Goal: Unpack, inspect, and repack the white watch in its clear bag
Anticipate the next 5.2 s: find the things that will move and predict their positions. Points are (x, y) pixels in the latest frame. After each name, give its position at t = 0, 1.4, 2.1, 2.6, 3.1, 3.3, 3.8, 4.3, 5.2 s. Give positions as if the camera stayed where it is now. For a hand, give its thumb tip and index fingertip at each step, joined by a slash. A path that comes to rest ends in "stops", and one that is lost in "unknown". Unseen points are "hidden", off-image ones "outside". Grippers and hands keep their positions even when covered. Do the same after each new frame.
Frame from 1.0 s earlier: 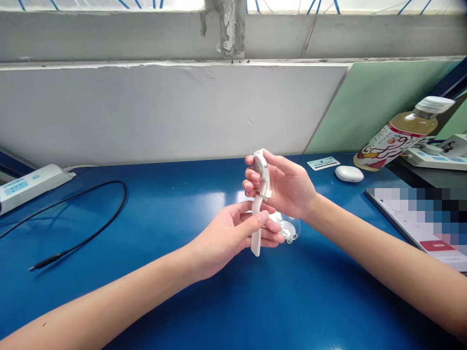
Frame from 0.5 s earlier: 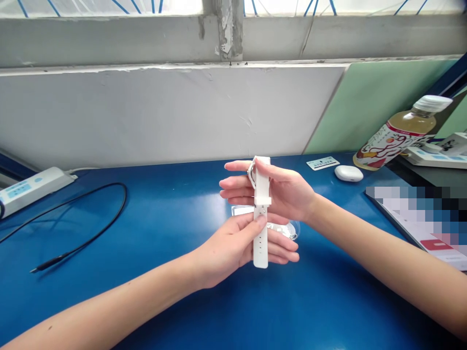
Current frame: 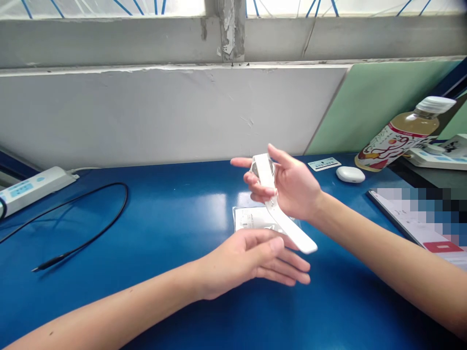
white wristwatch: (265, 177) (257, 191) (255, 194) (262, 197) (258, 193) (259, 190) (271, 205) (295, 210) (300, 215)
clear plastic bag with white card: (261, 221) (261, 221) (261, 221) (261, 221) (261, 221) (261, 221) (261, 221) (274, 229) (270, 222)
left hand: (293, 239)/(308, 253) (276, 213)/(285, 218) (275, 211)/(288, 225) (278, 211)/(288, 229) (267, 207)/(279, 222) (265, 205)/(280, 216) (255, 215)/(262, 201) (266, 228)/(266, 195) (265, 230)/(264, 204)
right hand: (262, 150)/(237, 160) (247, 163)/(232, 172) (252, 152)/(226, 177) (248, 184)/(226, 165) (256, 156)/(229, 159) (256, 154)/(231, 158) (304, 226)/(303, 177) (309, 220)/(301, 208) (318, 224)/(310, 216)

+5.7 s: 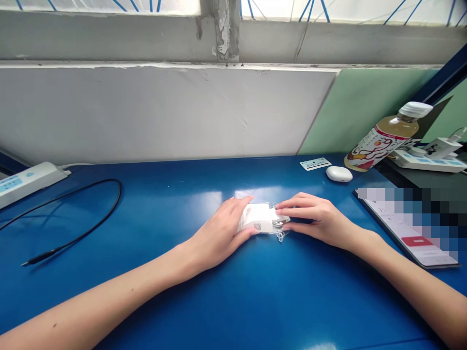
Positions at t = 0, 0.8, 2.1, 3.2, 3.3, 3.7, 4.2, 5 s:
white wristwatch: (279, 218) hidden hidden hidden hidden hidden (277, 200) (259, 212)
clear plastic bag with white card: (259, 219) (258, 216) (256, 218) (256, 220) (257, 220) (257, 227) (266, 205) (258, 219)
left hand: (255, 229)/(257, 201) (254, 228)/(255, 210) (256, 232)/(255, 212) (257, 229)/(256, 211) (258, 231)/(257, 211) (261, 242)/(258, 214) (251, 227)/(257, 203) (258, 246)/(250, 198)
right hand: (285, 224)/(274, 216) (281, 236)/(269, 197) (280, 231)/(265, 216) (272, 235)/(259, 229) (275, 224)/(264, 223) (277, 221)/(262, 212) (292, 196)/(290, 194) (280, 243)/(267, 194)

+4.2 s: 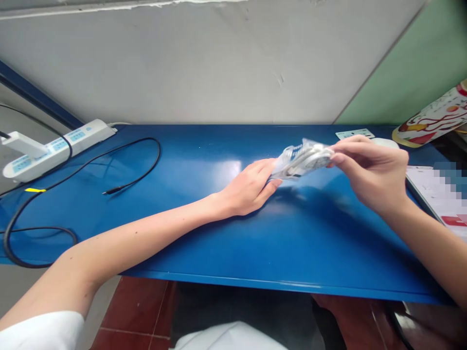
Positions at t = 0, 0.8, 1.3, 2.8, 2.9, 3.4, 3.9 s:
white wristwatch: (310, 158) (285, 174) (283, 174) (286, 175) (289, 172) hidden hidden
clear plastic bag with white card: (301, 160) (284, 179) (280, 178) (284, 175) (286, 173) (286, 172) (284, 175)
left hand: (279, 183)/(286, 164) (282, 202)/(277, 160) (266, 189)/(276, 161) (273, 190)/(270, 164) (273, 187)/(272, 164) (268, 188)/(272, 141) (270, 189)/(269, 161)
right hand: (329, 155)/(327, 153) (302, 202)/(296, 158) (301, 184)/(296, 164) (309, 187)/(294, 165) (312, 179)/(295, 168) (307, 167)/(300, 159) (304, 188)/(297, 162)

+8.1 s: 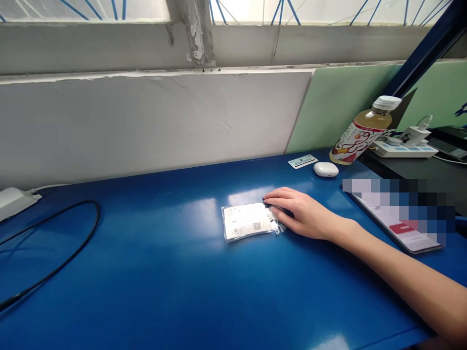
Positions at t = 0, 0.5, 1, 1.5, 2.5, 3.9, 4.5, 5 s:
white wristwatch: hidden hidden hidden hidden (268, 213) (273, 212) (287, 180) (289, 183)
clear plastic bag with white card: (250, 220) (250, 220) (250, 220) (245, 222) (243, 221) stops
right hand: (275, 210)/(261, 206) (274, 211)/(262, 207) (271, 212)/(262, 207) (271, 220)/(258, 216) (270, 222)/(265, 217) (270, 222)/(259, 211) (297, 179)/(283, 174) (289, 188)/(282, 183)

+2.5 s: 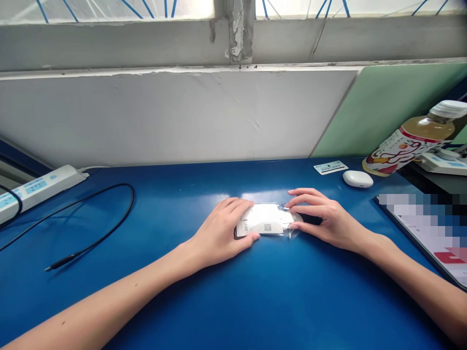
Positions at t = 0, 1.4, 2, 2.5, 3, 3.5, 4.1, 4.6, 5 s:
white wristwatch: (290, 216) (296, 215) (314, 185) (318, 188) (310, 200) (274, 184) (269, 181) stops
clear plastic bag with white card: (263, 220) (262, 220) (262, 219) (263, 219) (252, 211) stops
left hand: (256, 235)/(257, 207) (256, 236)/(258, 207) (253, 233)/(256, 207) (258, 233)/(251, 190) (295, 223)/(301, 225) (278, 207)/(300, 221) (273, 199)/(286, 214) (282, 208)/(299, 225) (283, 211)/(296, 224)
right hand: (292, 226)/(287, 219) (292, 225)/(281, 212) (327, 184)/(310, 178) (318, 193)/(310, 187) (288, 208)/(303, 200) (276, 156)/(255, 176) (271, 166)/(251, 168) (264, 176)/(247, 175) (264, 176)/(249, 170)

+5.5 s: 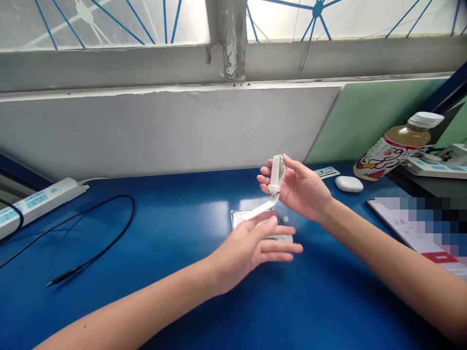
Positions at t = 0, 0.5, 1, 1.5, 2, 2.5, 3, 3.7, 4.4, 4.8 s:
white wristwatch: (277, 176) (263, 193) (267, 201) (267, 201) (269, 198) (260, 188) (290, 210) (288, 216) (284, 218) (280, 220)
clear plastic bag with white card: (257, 222) (257, 222) (257, 222) (257, 222) (257, 222) (257, 222) (265, 227) (267, 225) stops
left hand: (280, 216)/(285, 215) (275, 208)/(282, 214) (276, 214)/(290, 231) (276, 214)/(287, 227) (277, 212)/(287, 223) (254, 203)/(261, 202) (277, 242)/(274, 209) (274, 239)/(273, 213) stops
right hand: (280, 156)/(271, 162) (262, 177)/(251, 188) (268, 169)/(244, 182) (264, 181)/(245, 178) (262, 177)/(246, 172) (268, 174)/(254, 171) (290, 209)/(285, 206) (298, 211)/(281, 204) (293, 220)/(280, 209) (292, 228)/(282, 229)

